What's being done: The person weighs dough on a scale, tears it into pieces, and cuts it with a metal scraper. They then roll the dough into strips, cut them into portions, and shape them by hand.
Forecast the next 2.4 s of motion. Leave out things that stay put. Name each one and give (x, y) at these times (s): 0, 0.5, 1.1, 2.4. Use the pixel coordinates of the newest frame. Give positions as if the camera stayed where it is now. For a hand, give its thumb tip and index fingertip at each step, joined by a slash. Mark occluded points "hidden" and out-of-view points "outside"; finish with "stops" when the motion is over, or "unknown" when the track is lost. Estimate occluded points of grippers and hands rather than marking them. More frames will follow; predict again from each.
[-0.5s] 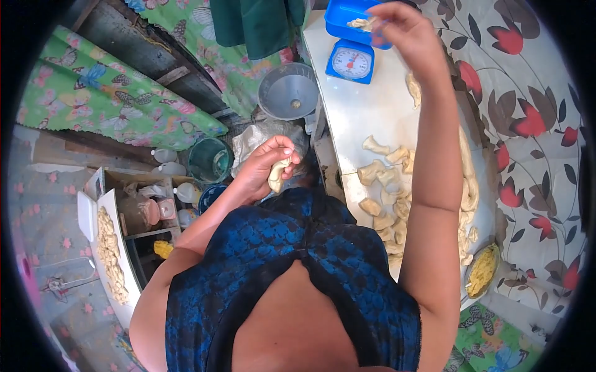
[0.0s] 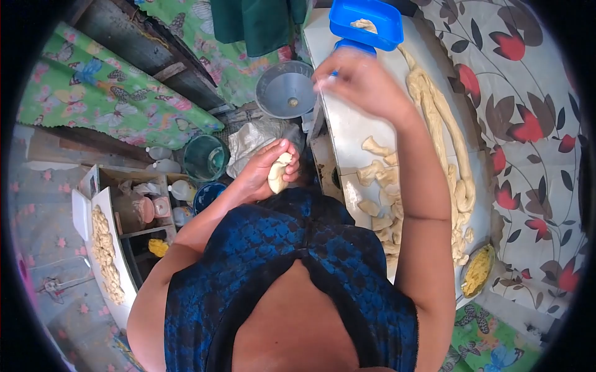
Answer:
small dough piece: (364, 25) (360, 24) (366, 11) (366, 23)
right hand: (319, 87)/(319, 78) (364, 32)/(352, 17) (366, 10)/(367, 3) (373, 4)/outside

